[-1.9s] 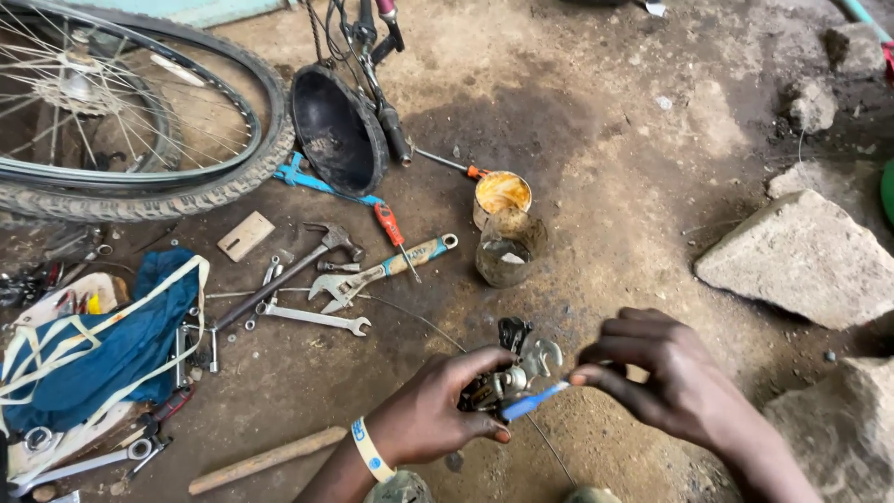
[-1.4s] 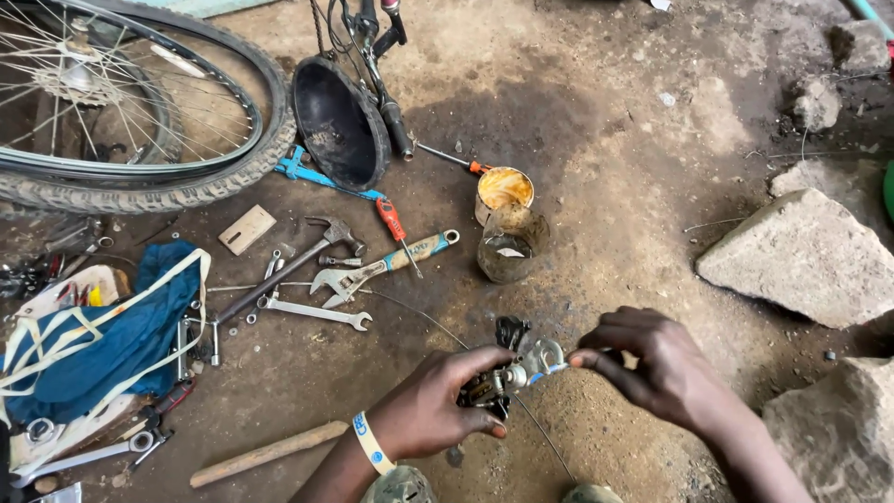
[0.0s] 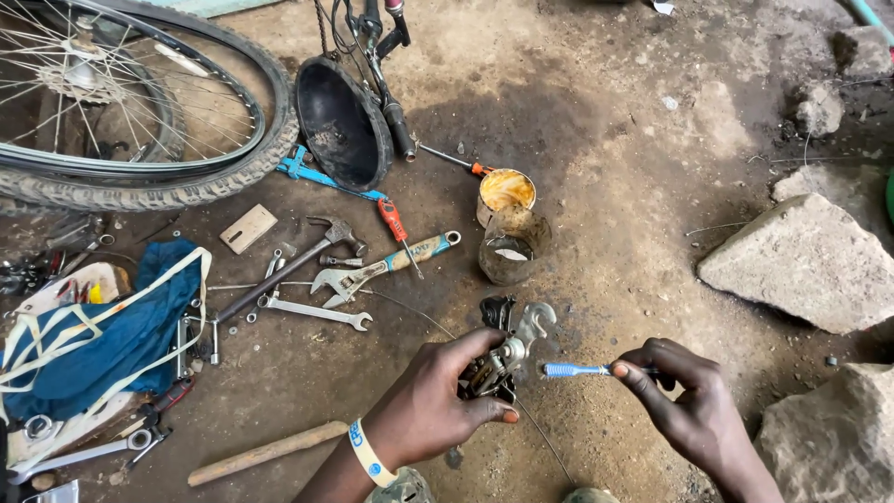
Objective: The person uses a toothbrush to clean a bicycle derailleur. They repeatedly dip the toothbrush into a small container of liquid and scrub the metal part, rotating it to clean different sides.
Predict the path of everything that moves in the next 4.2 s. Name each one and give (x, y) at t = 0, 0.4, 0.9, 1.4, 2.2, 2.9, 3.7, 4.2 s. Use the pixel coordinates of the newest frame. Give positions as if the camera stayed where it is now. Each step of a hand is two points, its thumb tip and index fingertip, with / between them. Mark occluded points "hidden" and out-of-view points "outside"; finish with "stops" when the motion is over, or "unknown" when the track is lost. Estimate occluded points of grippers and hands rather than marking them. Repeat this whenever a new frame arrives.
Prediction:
metal bicycle derailleur: (507, 351) (510, 348) (523, 388) (505, 369) (491, 340) (497, 336) (448, 314) (452, 302)
blue toothbrush: (598, 370) (588, 370) (588, 374) (577, 395) (533, 397) (525, 387) (585, 284) (517, 246)
left hand: (516, 419)/(512, 354) (525, 416)/(522, 352) (513, 447)/(525, 379) (512, 431)/(516, 359) (508, 391)/(497, 324) (511, 384)/(506, 316) (478, 360)/(460, 301) (488, 349)/(468, 287)
right hand: (617, 373)/(614, 376) (607, 368)/(607, 375) (578, 378)/(590, 384) (598, 411)/(612, 421) (542, 410)/(560, 441) (530, 396)/(537, 423) (602, 302)/(607, 326) (515, 242)/(541, 242)

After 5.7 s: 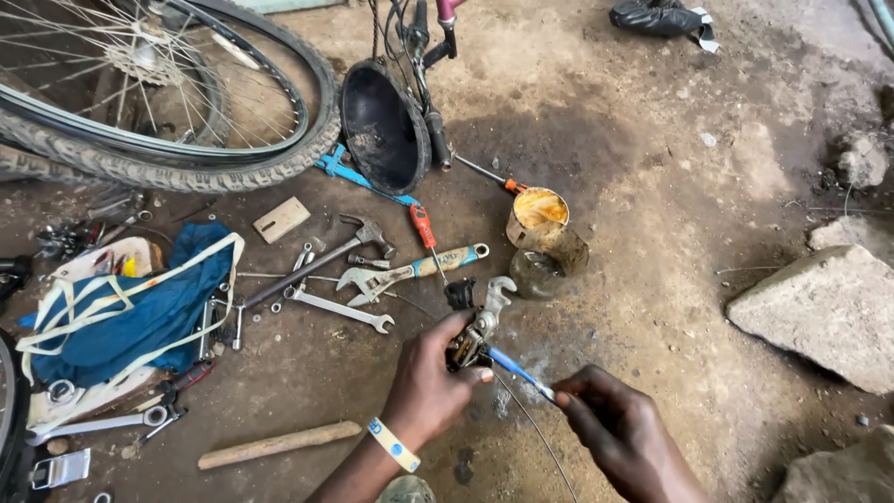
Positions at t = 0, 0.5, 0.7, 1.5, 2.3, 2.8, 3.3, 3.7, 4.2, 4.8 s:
metal bicycle derailleur: (476, 327) (474, 322) (483, 328) (479, 329) (478, 344) (482, 342) (509, 362) (503, 360) (478, 339) (483, 351)
blue toothbrush: (542, 390) (570, 359) (530, 388) (542, 386) (542, 392) (554, 385) (559, 394) (561, 388) (539, 402) (543, 407)
left hand: (490, 377)/(479, 309) (483, 373)/(473, 307) (494, 380)/(483, 312) (490, 379)/(483, 316) (492, 395)/(484, 330) (493, 396)/(485, 328) (508, 416)/(513, 350) (503, 410)/(510, 345) (500, 392)/(489, 330) (488, 399)/(481, 340)
right hand: (558, 400)/(554, 410) (591, 380)/(582, 380) (544, 404)/(538, 411) (561, 402)/(554, 404) (559, 402)/(555, 410) (577, 399)/(571, 400) (580, 390)/(573, 398) (587, 397)/(581, 402) (558, 420)/(560, 434) (563, 417)/(567, 433)

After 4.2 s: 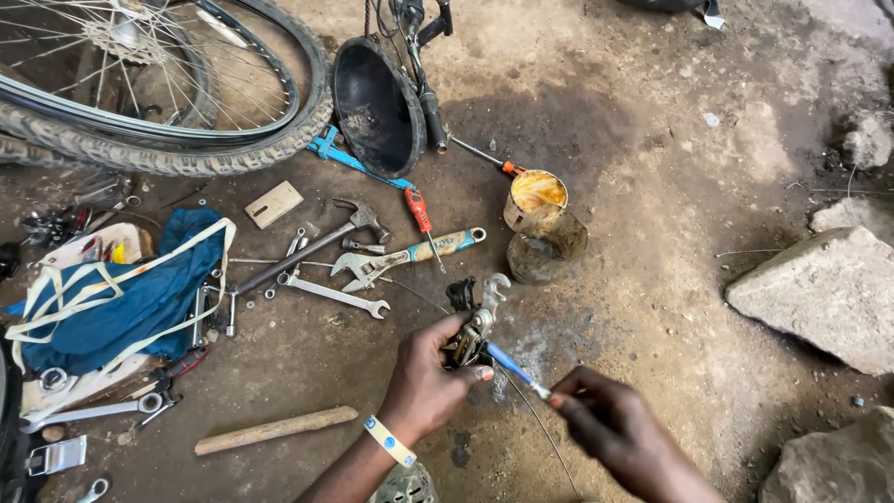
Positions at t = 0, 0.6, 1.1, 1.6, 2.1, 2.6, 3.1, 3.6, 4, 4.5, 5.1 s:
metal bicycle derailleur: (474, 323) (479, 335) (465, 316) (485, 325) (481, 331) (481, 327) (471, 315) (460, 315) (460, 314) (455, 319) (451, 325)
blue toothbrush: (535, 386) (539, 390) (559, 384) (525, 387) (522, 390) (522, 384) (536, 402) (557, 366) (548, 384) (511, 372) (553, 376)
left hand: (495, 375)/(484, 314) (484, 383)/(476, 324) (469, 362)/(463, 302) (494, 371)/(481, 307) (489, 377)/(483, 315) (484, 369)/(482, 309) (481, 366)/(475, 308) (486, 360)/(479, 300) (488, 359)/(479, 297) (485, 361)/(465, 336) (486, 362)/(444, 340)
right hand: (554, 403)/(555, 417) (558, 400)/(562, 416) (574, 396)/(574, 418) (539, 401)/(532, 413) (534, 404)/(538, 416) (530, 396)/(533, 408) (547, 411)/(551, 425) (571, 379)/(572, 393) (564, 394)/(566, 411) (523, 384)/(525, 400) (565, 384)/(563, 396)

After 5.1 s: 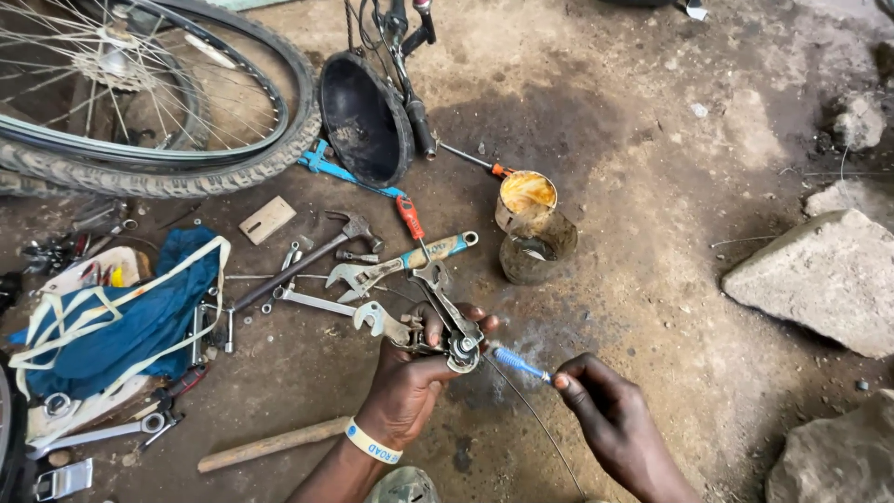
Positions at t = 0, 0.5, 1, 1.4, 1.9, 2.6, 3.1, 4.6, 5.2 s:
metal bicycle derailleur: (437, 331) (451, 338) (448, 337) (441, 329) (451, 333) (449, 332) (448, 340) (456, 339) (451, 344)
blue toothbrush: (545, 376) (520, 383) (514, 388) (536, 383) (527, 388) (560, 368) (542, 380) (545, 385) (538, 392)
left hand: (474, 366)/(430, 346) (491, 377)/(450, 359) (495, 374)/(447, 362) (476, 372)/(438, 350) (474, 352)/(456, 351) (465, 371)/(447, 356) (464, 367)/(449, 359) (478, 353)/(465, 355) (473, 370)/(453, 368)
right hand: (557, 383)/(555, 395) (532, 385)/(528, 397) (522, 393)/(517, 404) (549, 385)/(546, 397) (534, 393)/(533, 403) (571, 372)/(567, 379) (550, 381)/(547, 386) (555, 387)/(552, 394) (548, 392)/(546, 400)

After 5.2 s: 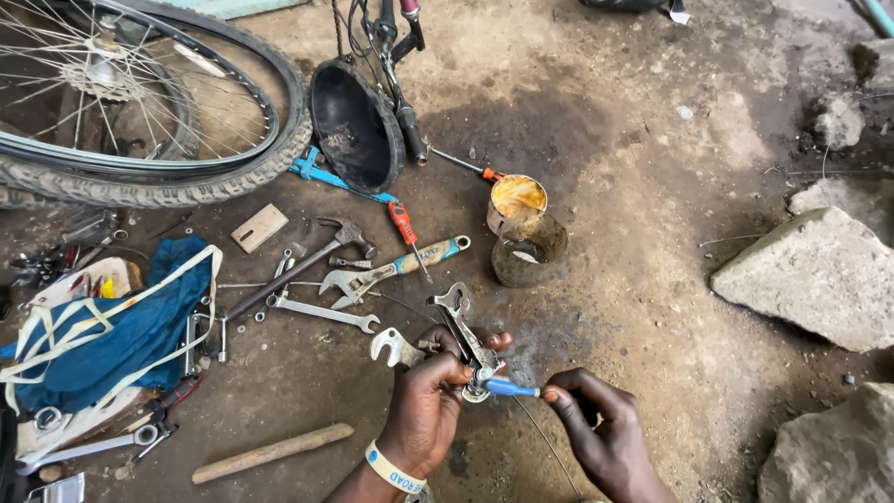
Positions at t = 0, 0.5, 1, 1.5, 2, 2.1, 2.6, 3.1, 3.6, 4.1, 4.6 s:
metal bicycle derailleur: (448, 347) (440, 327) (457, 321) (446, 340) (435, 354) (437, 353) (440, 344) (447, 350) (449, 357) (441, 354) (454, 350)
blue toothbrush: (536, 393) (578, 349) (559, 318) (545, 224) (531, 234) (533, 236) (567, 326) (542, 330) (535, 330) (543, 323) (523, 338)
left hand: (471, 372)/(451, 370) (450, 350)/(439, 347) (482, 335)/(465, 343) (448, 306)/(466, 308) (442, 320)/(460, 324) (444, 320)/(462, 321) (454, 306)/(468, 305) (471, 315)/(479, 318) (461, 332)/(478, 332) (450, 330)/(466, 328) (466, 326)/(476, 329)
right hand: (546, 392)/(544, 400) (589, 358)/(585, 368) (555, 341)/(553, 336) (554, 214)/(572, 230) (530, 233)/(562, 237) (534, 230)/(557, 243) (585, 352)/(591, 340) (553, 342)/(565, 341) (546, 347)/(556, 345) (555, 344)/(558, 338) (536, 359)/(544, 357)

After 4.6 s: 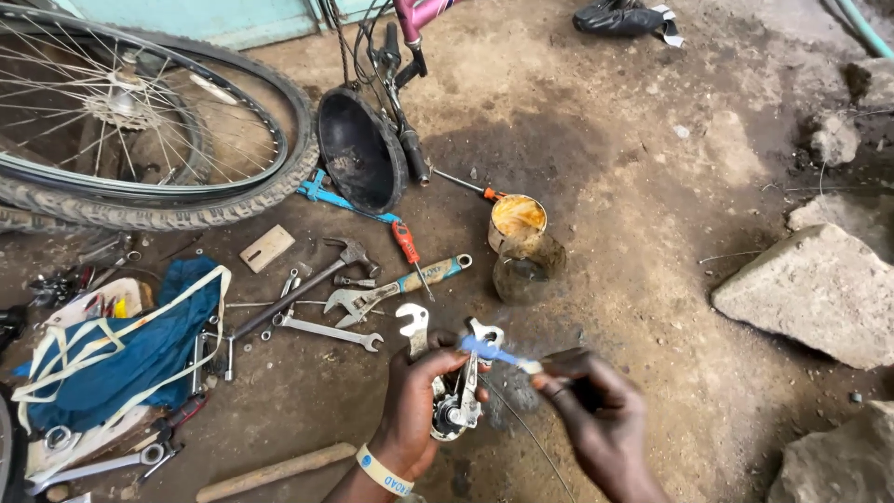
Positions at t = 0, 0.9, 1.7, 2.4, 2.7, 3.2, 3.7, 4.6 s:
metal bicycle derailleur: (454, 376) (445, 365) (436, 346) (444, 335) (446, 348) (468, 354) (461, 338) (459, 335)
blue toothbrush: (522, 363) (549, 351) (561, 242) (533, 262) (566, 272) (524, 348) (521, 354) (499, 358)
left hand: (465, 352)/(475, 355) (444, 336)/(464, 342) (427, 312)/(448, 317) (452, 316)/(461, 314) (451, 328)/(462, 327) (462, 325)/(482, 343) (454, 303)/(466, 326) (440, 304)/(455, 323)
right hand: (535, 385)/(543, 382) (558, 368)/(564, 366) (595, 220)/(596, 249) (540, 251)/(555, 273) (572, 279)/(586, 276) (539, 349)/(534, 349) (529, 358)/(531, 356) (507, 364)/(510, 362)

